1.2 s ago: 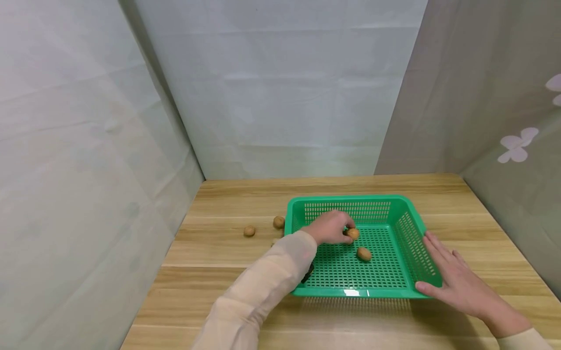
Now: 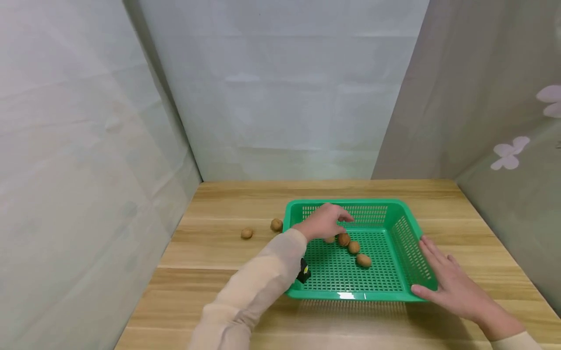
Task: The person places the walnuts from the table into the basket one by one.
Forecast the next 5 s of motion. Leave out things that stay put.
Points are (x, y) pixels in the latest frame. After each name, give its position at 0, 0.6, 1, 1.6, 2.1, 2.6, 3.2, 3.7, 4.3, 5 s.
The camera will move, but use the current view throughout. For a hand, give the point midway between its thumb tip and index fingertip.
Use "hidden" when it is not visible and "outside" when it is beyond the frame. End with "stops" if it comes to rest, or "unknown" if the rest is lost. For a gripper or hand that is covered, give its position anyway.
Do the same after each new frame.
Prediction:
brown walnut: (247, 233) (247, 233) (247, 233) (247, 233) (248, 233) (247, 233) (254, 223) (275, 216) (307, 208) (344, 210)
left hand: (342, 226) (270, 200) (233, 213) (239, 230) (241, 232) (240, 232) (249, 223) (271, 216) (305, 210) (341, 213)

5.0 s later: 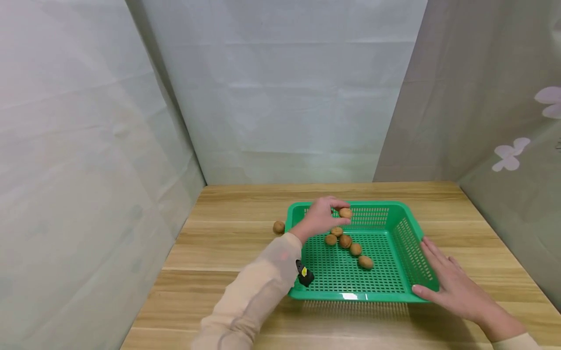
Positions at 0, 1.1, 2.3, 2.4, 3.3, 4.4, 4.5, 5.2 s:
brown walnut: (345, 213) (345, 230) (349, 233) (365, 245) stops
left hand: (343, 215) (340, 230) (337, 228) (337, 228) (302, 191) (266, 216) (266, 218) (273, 225)

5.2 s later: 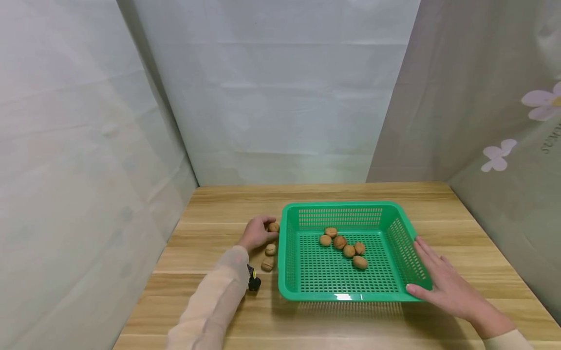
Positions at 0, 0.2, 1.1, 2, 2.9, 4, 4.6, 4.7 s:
brown walnut: (273, 228) (274, 228) (266, 223) (305, 212) (340, 223) (360, 239) stops
left hand: (268, 226) (267, 227) (262, 222) (303, 213) (336, 224) (336, 231) (329, 207) (320, 201)

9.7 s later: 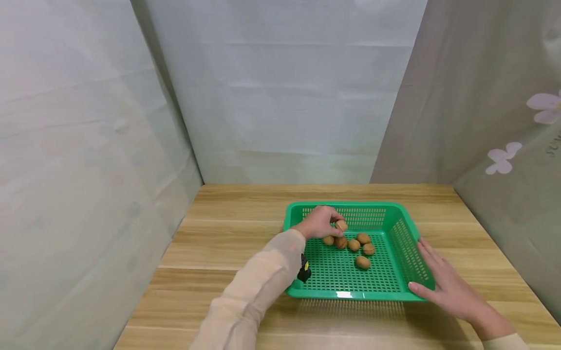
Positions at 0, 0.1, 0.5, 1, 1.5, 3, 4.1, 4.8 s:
brown walnut: (341, 226) (340, 229) (342, 234) (384, 286) stops
small pale walnut: (273, 247) (273, 247) (273, 247) (273, 247) (273, 247) (273, 247) (274, 246) (270, 235)
left hand: (336, 228) (336, 230) (335, 235) (334, 234) (320, 207) (265, 246) (268, 248) (264, 236)

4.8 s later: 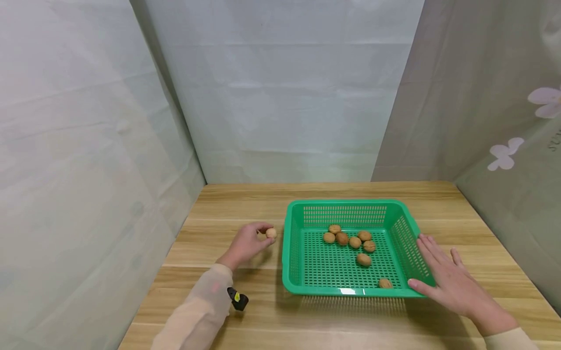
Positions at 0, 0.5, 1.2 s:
small pale walnut: (271, 233) (285, 222) (332, 207)
left hand: (265, 235) (278, 225) (327, 212)

